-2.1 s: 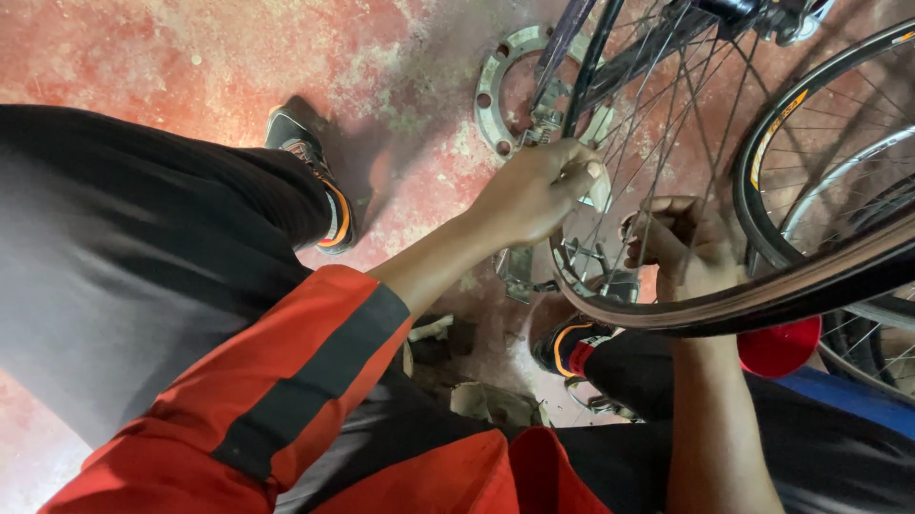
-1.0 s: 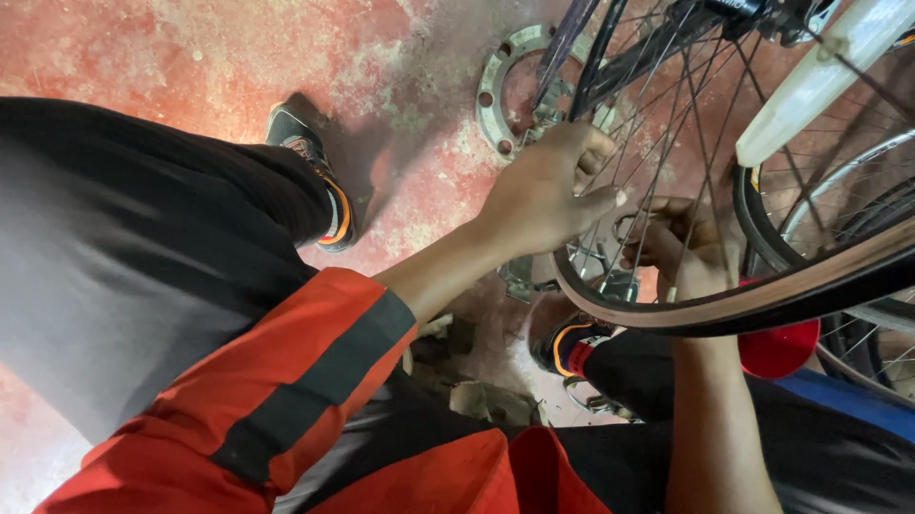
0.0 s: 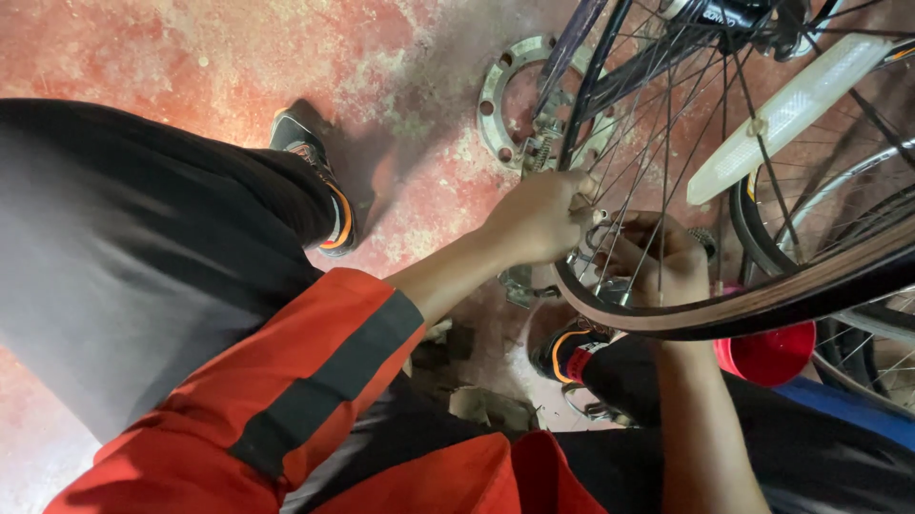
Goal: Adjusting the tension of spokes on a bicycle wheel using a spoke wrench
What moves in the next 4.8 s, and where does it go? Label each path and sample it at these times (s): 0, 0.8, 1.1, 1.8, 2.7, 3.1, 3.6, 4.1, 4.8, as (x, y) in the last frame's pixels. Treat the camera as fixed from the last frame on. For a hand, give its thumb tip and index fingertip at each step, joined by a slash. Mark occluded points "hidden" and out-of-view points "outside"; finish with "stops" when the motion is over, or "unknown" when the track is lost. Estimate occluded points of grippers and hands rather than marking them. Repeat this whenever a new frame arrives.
small round metal spoke wrench: (600, 237) (593, 242) hidden hidden hidden hidden (603, 230) (623, 222) (624, 222)
left hand: (574, 230)/(592, 210) (594, 220)/(598, 213) (599, 221)/(601, 214) (598, 225)/(596, 215) (577, 229)/(571, 229) (587, 216)/(587, 215) (601, 193)/(592, 193) (593, 196)/(594, 186) (596, 179)/(576, 180)
right hand: (612, 237)/(626, 225) (585, 258)/(598, 239) (585, 248)/(603, 231) (577, 252)/(592, 238) (588, 248)/(588, 230) (590, 242)/(596, 225) (586, 226)/(599, 214) (633, 217)/(636, 210) (630, 222)/(635, 211)

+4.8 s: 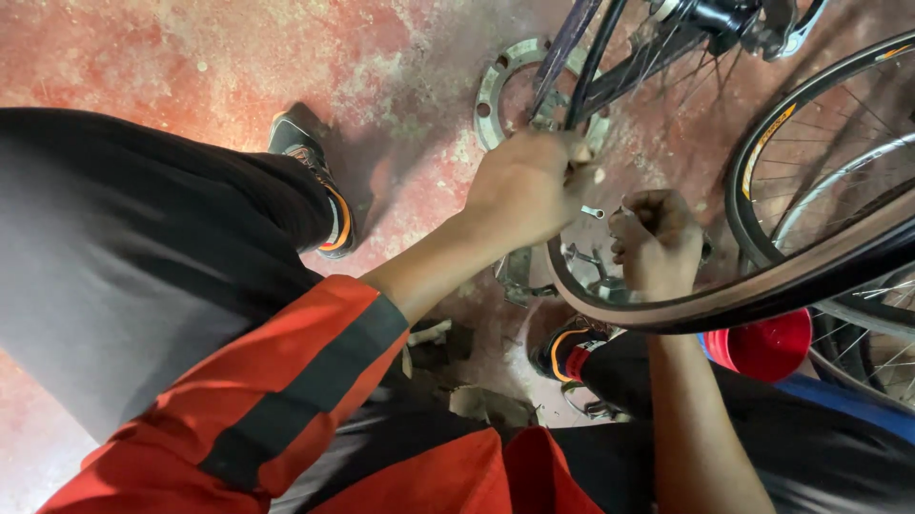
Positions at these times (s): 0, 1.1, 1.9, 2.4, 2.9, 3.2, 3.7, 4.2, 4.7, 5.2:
left hand: (590, 176)/(571, 178) (533, 247)/(531, 232) (560, 190)/(561, 177) (627, 175)/(639, 171) (610, 144)/(611, 141) (602, 156)/(594, 141) (608, 150)/(614, 141) (603, 165)/(593, 142) (650, 163)/(647, 194) (678, 154)/(715, 106)
right hand: (627, 219)/(631, 207) (624, 225)/(625, 216) (617, 217)/(627, 206) (616, 216)/(622, 213) (614, 224)/(620, 209) (617, 215)/(618, 206) (616, 217)/(620, 206) (619, 221)/(627, 209) (618, 213)/(618, 218) (606, 220)/(607, 203)

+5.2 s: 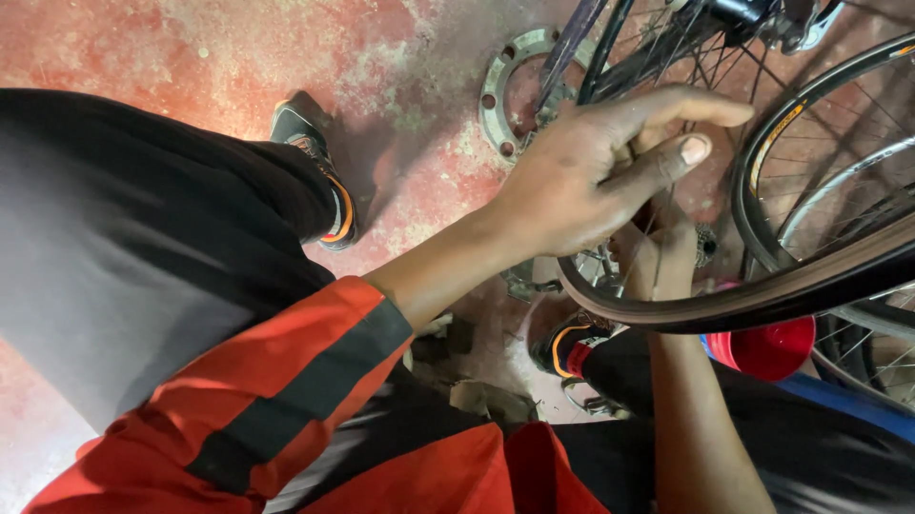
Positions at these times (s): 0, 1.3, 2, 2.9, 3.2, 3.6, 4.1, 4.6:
left hand: (696, 152)/(738, 103) (702, 158)/(735, 140) (660, 169)/(671, 166) (635, 160)/(620, 133) (630, 169)/(633, 163) (623, 149)/(628, 154) (596, 183)/(595, 167) (589, 188)/(604, 182)

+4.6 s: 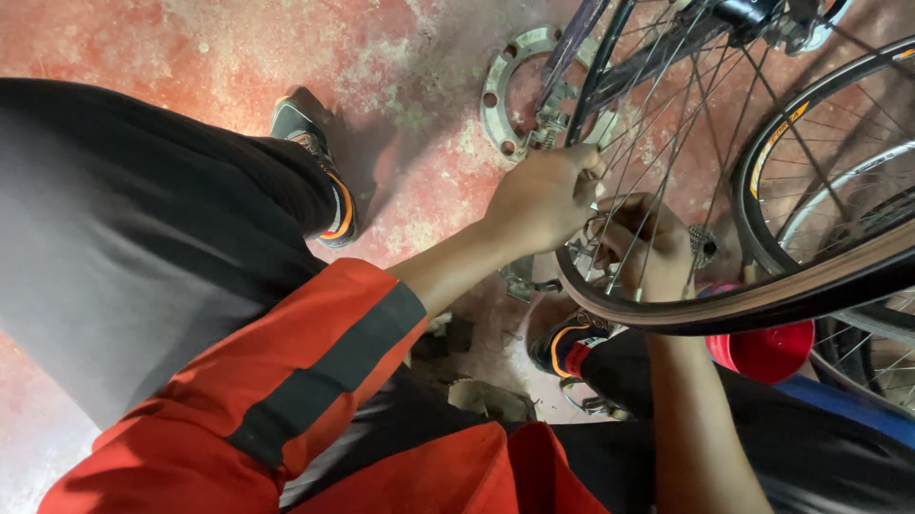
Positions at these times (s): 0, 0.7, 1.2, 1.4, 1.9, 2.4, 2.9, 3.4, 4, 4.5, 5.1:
small round metal spoke wrench: (599, 228) (587, 247) (589, 245) (586, 245) (580, 242) (591, 251) hidden hidden (621, 215) (595, 243) (588, 253)
left hand: (589, 187)/(604, 182) (585, 185)/(589, 194) (585, 189)/(587, 197) (583, 189)/(586, 197) (583, 189)/(585, 197) (596, 206)/(590, 213) (597, 239)/(567, 241) (603, 234)/(589, 241) (595, 196)/(609, 179) (594, 203)/(602, 199) (601, 203)/(600, 198)
right hand: (604, 226)/(611, 209) (595, 239)/(604, 227) (596, 246)/(604, 226) (592, 249)/(603, 226) (580, 260)/(592, 228) (593, 255)/(611, 213) (594, 237)/(614, 207) (583, 223)/(602, 205) (625, 210)/(644, 198) (595, 220)/(608, 202) (582, 227)/(604, 208)

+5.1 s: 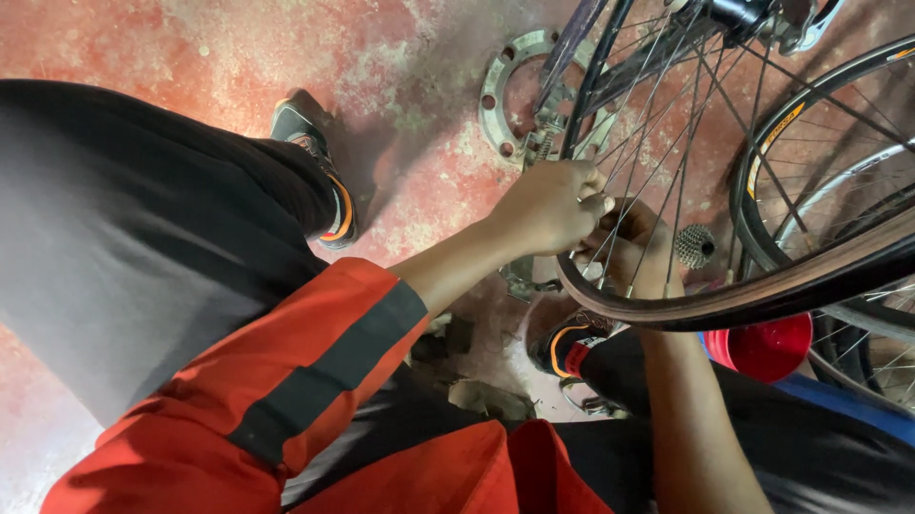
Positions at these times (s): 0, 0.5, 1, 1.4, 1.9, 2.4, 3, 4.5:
small round metal spoke wrench: (586, 253) (585, 252) (582, 249) (584, 249) (581, 249) (589, 245) hidden (622, 212)
left hand: (598, 203)/(597, 198) (597, 202)/(596, 200) (596, 203)/(592, 200) (598, 201)/(595, 199) (597, 203)/(589, 200) (602, 214)/(567, 225) (602, 211)/(585, 211) (629, 127)/(620, 153)
right hand: (579, 227)/(601, 208) (578, 226)/(599, 212) (577, 227)/(594, 215) (578, 227)/(591, 218) (562, 255)/(570, 250) (560, 254)/(565, 252) (587, 213)/(592, 213) (633, 212)/(636, 201)

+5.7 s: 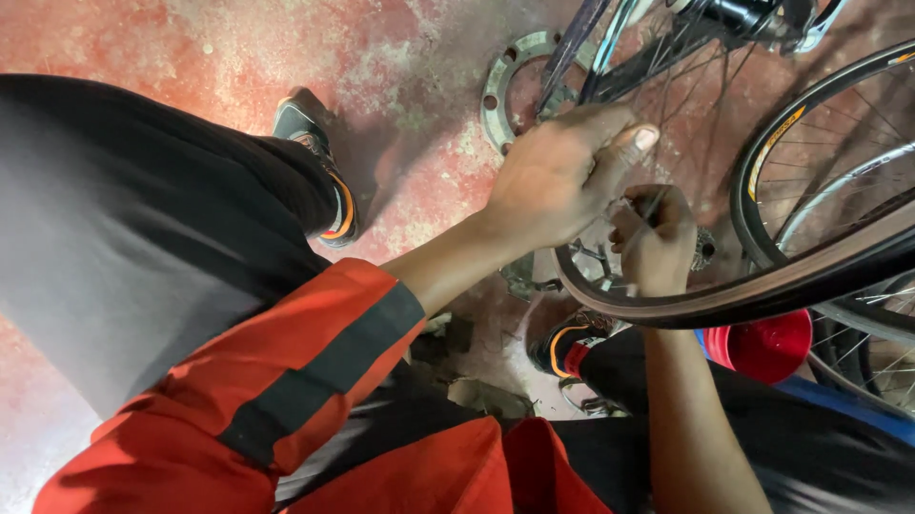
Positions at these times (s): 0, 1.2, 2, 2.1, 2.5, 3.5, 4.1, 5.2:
small round metal spoke wrench: (619, 210) (607, 215) (596, 234) (594, 243) (584, 259) (580, 249) (589, 250) (583, 257)
left hand: (642, 139)/(632, 143) (600, 156)/(598, 165) (600, 203)/(590, 169) (598, 208)/(590, 176) (595, 208)/(589, 180) (584, 197)/(592, 189) (587, 205)/(589, 198) (584, 210)/(592, 200)
right hand: (620, 212)/(630, 198) (608, 213)/(619, 198) (600, 224)/(606, 210) (604, 222)/(608, 215) (591, 234)/(603, 227) (585, 250)/(598, 226) (600, 243)/(614, 223) (584, 233)/(594, 220)

